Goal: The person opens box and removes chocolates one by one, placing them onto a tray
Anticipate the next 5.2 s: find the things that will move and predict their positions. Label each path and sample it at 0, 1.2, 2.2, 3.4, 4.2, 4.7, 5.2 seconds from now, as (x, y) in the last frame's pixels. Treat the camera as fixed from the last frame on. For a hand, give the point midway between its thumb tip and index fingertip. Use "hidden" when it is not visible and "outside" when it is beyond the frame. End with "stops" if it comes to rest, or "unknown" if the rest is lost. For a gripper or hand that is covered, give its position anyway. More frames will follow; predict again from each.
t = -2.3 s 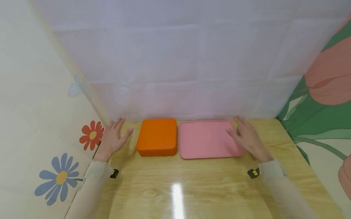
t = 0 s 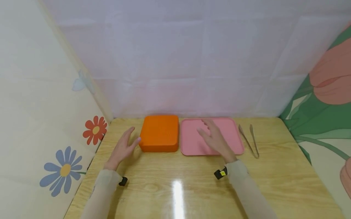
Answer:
left hand: (131, 132) (140, 141) (141, 138) stops
right hand: (192, 123) (179, 128) (169, 135) (169, 136) (168, 134) stops

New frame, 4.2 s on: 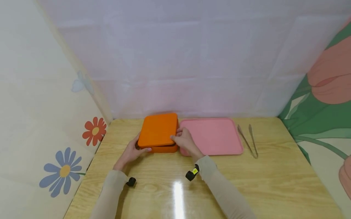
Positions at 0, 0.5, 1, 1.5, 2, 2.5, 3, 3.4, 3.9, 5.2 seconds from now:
orange box lid: (159, 130) (158, 130) (158, 129) (157, 129) (156, 128) (154, 129) (153, 131) (154, 136) (154, 142) (154, 157)
left hand: (141, 139) (141, 138) (141, 138) (138, 135) (133, 130) (129, 130) (128, 130) (129, 133) (128, 141) (128, 153)
right hand: (167, 134) (167, 134) (167, 134) (166, 134) (166, 134) (166, 135) (165, 136) (167, 137) (168, 139) (170, 153)

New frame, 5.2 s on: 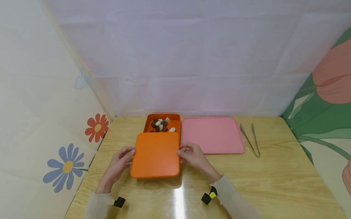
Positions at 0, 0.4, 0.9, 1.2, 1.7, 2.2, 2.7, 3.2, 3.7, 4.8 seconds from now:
orange box lid: (156, 155) (155, 158) (156, 162) (156, 164) (156, 167) (156, 170) stops
left hand: (130, 150) (129, 153) (130, 157) (130, 158) (131, 160) (132, 164) stops
right hand: (172, 151) (171, 156) (171, 159) (171, 161) (170, 163) (170, 165) stops

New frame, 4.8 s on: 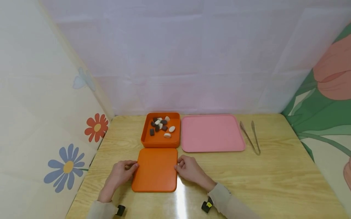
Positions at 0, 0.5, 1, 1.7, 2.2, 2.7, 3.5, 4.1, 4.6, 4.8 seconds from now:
left hand: (132, 164) (132, 159) (135, 152) (141, 150) (144, 149) (145, 147) (142, 137) stops
right hand: (170, 166) (169, 166) (172, 163) (184, 153) (197, 145) (212, 135) (227, 129) (241, 128) (243, 129) (245, 131)

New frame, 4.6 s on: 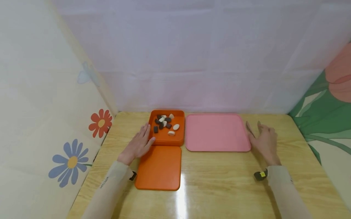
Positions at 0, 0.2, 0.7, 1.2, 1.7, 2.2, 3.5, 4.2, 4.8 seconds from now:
metal tongs: (257, 135) (257, 135) (257, 135) (257, 133) (254, 127) (244, 125) (215, 118) (206, 120) (198, 122)
right hand: (248, 129) (250, 132) (252, 136) (253, 132) (247, 127) (237, 124) (205, 118) (195, 119) (187, 120)

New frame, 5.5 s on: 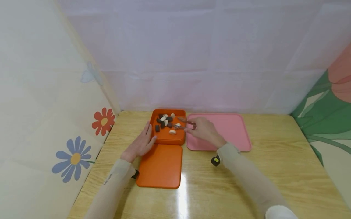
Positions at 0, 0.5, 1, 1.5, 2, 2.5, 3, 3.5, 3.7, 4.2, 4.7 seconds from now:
metal tongs: (186, 125) (181, 127) (179, 129) (178, 130) (178, 130) (178, 129) (180, 125) (184, 118) (188, 117) (191, 116) (194, 115)
white oval chocolate: (172, 132) (172, 132) (172, 132) (172, 132) (173, 133) (172, 132) (173, 127) (176, 120) (179, 119) (182, 117) (185, 117)
right hand: (179, 127) (175, 128) (173, 132) (172, 133) (174, 134) (172, 133) (174, 127) (179, 121) (181, 119) (184, 118) (187, 117)

